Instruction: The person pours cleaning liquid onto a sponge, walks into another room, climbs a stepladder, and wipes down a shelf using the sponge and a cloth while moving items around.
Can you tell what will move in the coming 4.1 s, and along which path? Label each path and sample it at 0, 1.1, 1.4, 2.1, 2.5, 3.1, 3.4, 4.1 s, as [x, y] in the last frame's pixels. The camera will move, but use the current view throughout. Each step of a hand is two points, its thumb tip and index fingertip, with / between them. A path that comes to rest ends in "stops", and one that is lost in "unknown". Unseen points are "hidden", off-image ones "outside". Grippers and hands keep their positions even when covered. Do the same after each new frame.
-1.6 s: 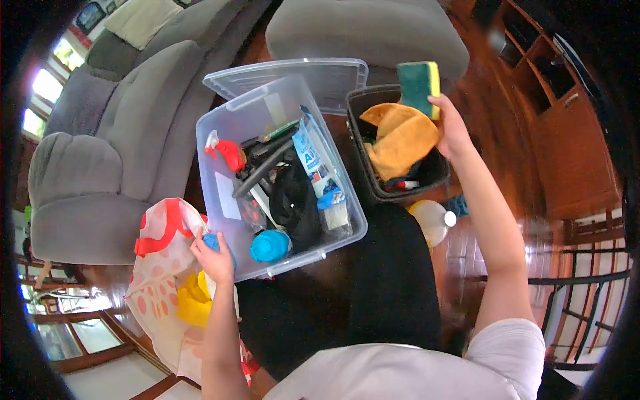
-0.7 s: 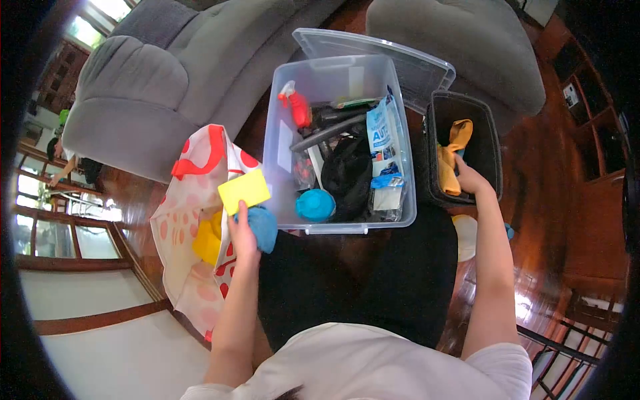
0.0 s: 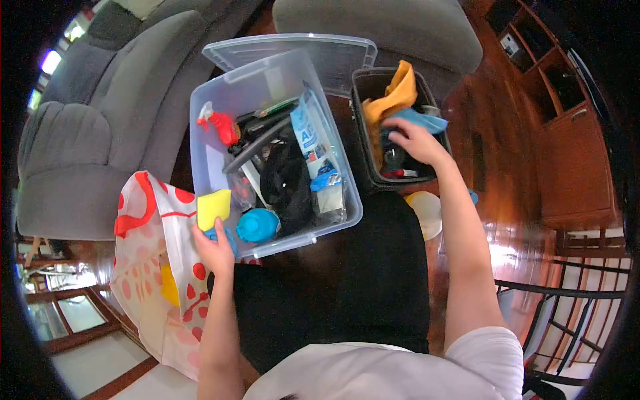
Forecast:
green and yellow sponge: [213, 208] [215, 207] [215, 207] [202, 216] [221, 248] [232, 238] [223, 222] [291, 245]
blue microfiber cloth: [222, 238] [220, 235] [223, 236] [217, 247] [244, 282] [272, 261] [251, 254] [294, 288]
orange cloth: [390, 100] [382, 122] stops
light blue cloth: [418, 121] [388, 137] stops
small white jug cap: hidden [449, 213] [441, 214] [442, 218] [453, 237] hidden hidden hidden
left hand: [217, 217]/[203, 215] [219, 217]/[204, 215] [220, 217]/[205, 215] [200, 227]/[179, 226] [211, 256]/[231, 237] [225, 228]/[250, 199] [207, 211]/[218, 178] [277, 250]/[292, 225]
right hand: [392, 133]/[392, 121] [442, 208]/[457, 209] [442, 217]/[448, 203] [450, 219]/[442, 214] [447, 229]/[457, 227] [414, 246]/[421, 243] [449, 228]/[463, 223] [403, 215]/[416, 199]

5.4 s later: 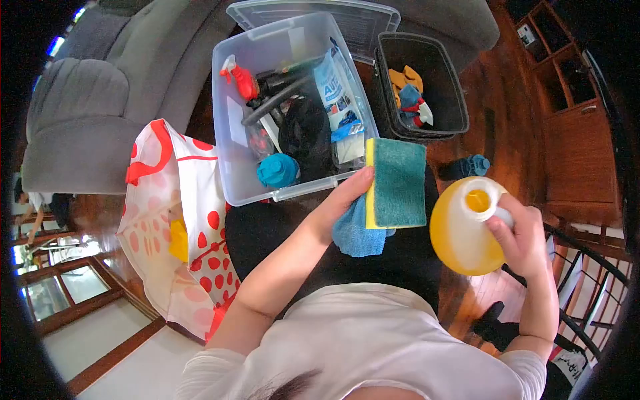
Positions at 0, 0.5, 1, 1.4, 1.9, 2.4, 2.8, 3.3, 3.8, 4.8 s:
green and yellow sponge: [396, 183] [348, 201] [336, 202] [339, 205] [376, 197] [423, 165] [458, 163] [503, 177] [516, 148] [537, 172]
blue microfiber cloth: [358, 231] [319, 244] [312, 245] [316, 248] [341, 248] [357, 229] [372, 218] [415, 227] [424, 187] [487, 197]
jug of yellow cleaning liquid: [472, 226] [409, 224] [383, 224] [382, 229] [431, 227] [465, 228] [471, 227] [476, 230] [478, 229] [481, 223]
left hand: [366, 164]/[399, 168] [317, 182]/[352, 180] [308, 188]/[336, 184] [310, 193]/[341, 190] [346, 182]/[378, 178] [388, 128]/[421, 134] [455, 116]/[452, 140] [533, 141]/[494, 149] [533, 109]/[518, 110] [567, 144]/[537, 152]
right hand: [485, 217]/[491, 208] [402, 221]/[416, 209] [365, 213]/[378, 199] [365, 219]/[375, 202] [428, 220]/[441, 211] [472, 222]/[477, 218] [484, 222]/[485, 218] [496, 223]/[491, 216] [500, 227]/[493, 217] [506, 225]/[496, 223]

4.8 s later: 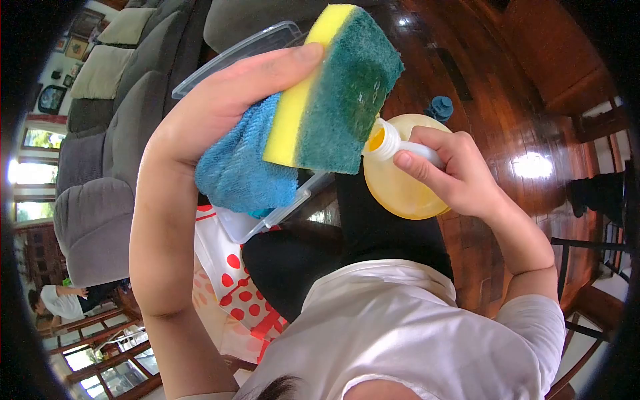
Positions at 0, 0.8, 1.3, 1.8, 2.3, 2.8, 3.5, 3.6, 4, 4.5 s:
green and yellow sponge: [333, 92] [330, 119] [240, 112] [198, 161] [209, 168] [183, 212] [186, 209] [187, 209] [200, 198] [202, 181]
blue microfiber cloth: [245, 168] [254, 181] [262, 178] [234, 211] [243, 207] [219, 241] [220, 234] [222, 235] [233, 223] [233, 208]
jug of yellow cleaning liquid: [409, 167] [409, 165] [436, 131] [411, 127] stops
dark teal water bottle: [439, 109] [439, 109] [439, 109] [439, 109] [439, 109] [421, 85] [389, 66] [384, 64] [392, 69] [390, 66]
left hand: [311, 42]/[342, 70] [318, 84]/[333, 99] [223, 119]/[245, 88] [196, 166]/[207, 138] [200, 172]/[211, 145] [184, 223]/[192, 199] [187, 217]/[193, 198] [187, 218]/[192, 198] [204, 204]/[205, 188] [198, 186]/[206, 164]
right hand: [399, 157]/[407, 159] [399, 155]/[410, 160] [460, 90]/[453, 100] [416, 111]/[414, 110] [418, 127]/[415, 128] [411, 91]/[434, 92] [390, 93]/[395, 73] [385, 93]/[391, 73] [393, 101]/[394, 82] [434, 192]/[434, 178]

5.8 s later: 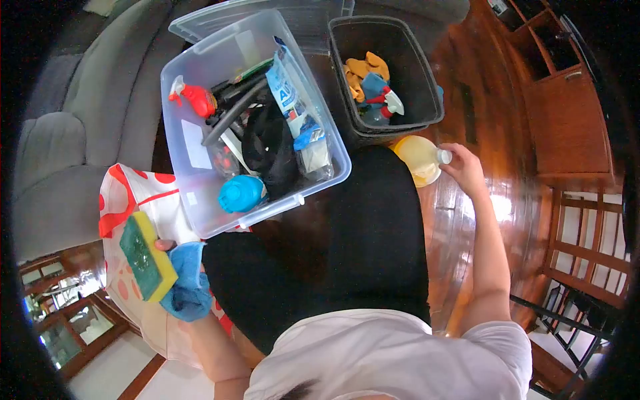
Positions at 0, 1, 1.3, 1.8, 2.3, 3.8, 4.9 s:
green and yellow sponge: [148, 257] [181, 259] [188, 253] [189, 244] [177, 232] hidden hidden
blue microfiber cloth: [187, 283] [205, 294] [211, 289] [208, 285] [199, 275] hidden hidden
small white jug cap: [444, 156] [436, 159] [432, 162] [441, 165] hidden hidden hidden
left hand: [150, 257]/[159, 238] [159, 268]/[172, 241] [167, 259]/[179, 234] [169, 253]/[182, 232] [160, 240]/[174, 220] unknown
right hand: [445, 162]/[444, 145] [438, 155]/[443, 145] [435, 161]/[432, 150] [444, 154]/[439, 142] [434, 153]/[446, 151] unknown

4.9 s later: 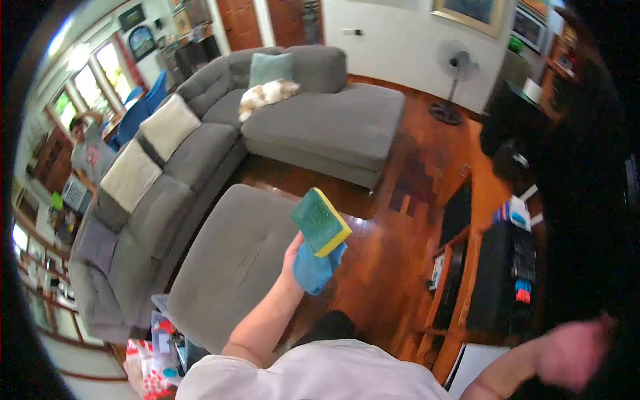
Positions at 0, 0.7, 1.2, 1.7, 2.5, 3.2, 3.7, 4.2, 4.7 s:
green and yellow sponge: [321, 222] [400, 66] [398, 48] [404, 29] [358, 29] [309, 23] [290, 24] [292, 21] [310, 20]
blue microfiber cloth: [315, 267] [399, 83] [401, 59] [405, 36] [365, 32] [316, 24] [291, 25] [290, 22] [303, 21]
left hand: [303, 226]/[328, 219] [391, 67]/[403, 66] [393, 49]/[400, 48] [399, 29]/[405, 29] [356, 29]/[358, 28] [308, 23]/[309, 23] [286, 24]/[289, 25] [290, 21]/[291, 22] [307, 19]/[309, 20]
right hand: [568, 297]/[579, 284] [472, 92]/[475, 87] [460, 56]/[461, 53] [446, 35]/[447, 34] [386, 37]/[384, 34] [331, 42]/[330, 43] [310, 40]/[312, 43] [296, 28]/[298, 30] [316, 38]/[319, 40]

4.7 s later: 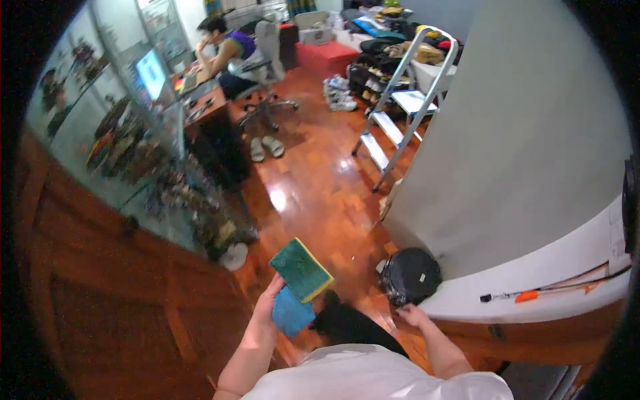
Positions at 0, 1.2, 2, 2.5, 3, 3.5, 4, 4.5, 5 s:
green and yellow sponge: [301, 269] [397, 60] [392, 34] [382, 37] [388, 39] [427, 18] [443, 19] [439, 23] [438, 24]
blue microfiber cloth: [292, 312] hidden hidden hidden [373, 43] [420, 26] [438, 26] stops
metal stepladder: [405, 105] [422, 79] [416, 74] [414, 73] [408, 52] [413, 54] [432, 56] [447, 59] [447, 59]
left hand: [283, 275]/[292, 264] [411, 76]/[417, 84] [406, 50]/[411, 56] [389, 40]/[394, 45] [381, 36]/[388, 39] [423, 17]/[429, 17] [444, 24]/[448, 25] [439, 25]/[440, 27] [440, 27]/[441, 31]
right hand: [396, 312]/[401, 306] [400, 123]/[409, 124] [433, 90]/[440, 96] [439, 95]/[451, 96] [450, 68]/[472, 74] [459, 44]/[462, 51] [453, 40]/[459, 51] [451, 39]/[459, 48] [455, 44]/[460, 50]

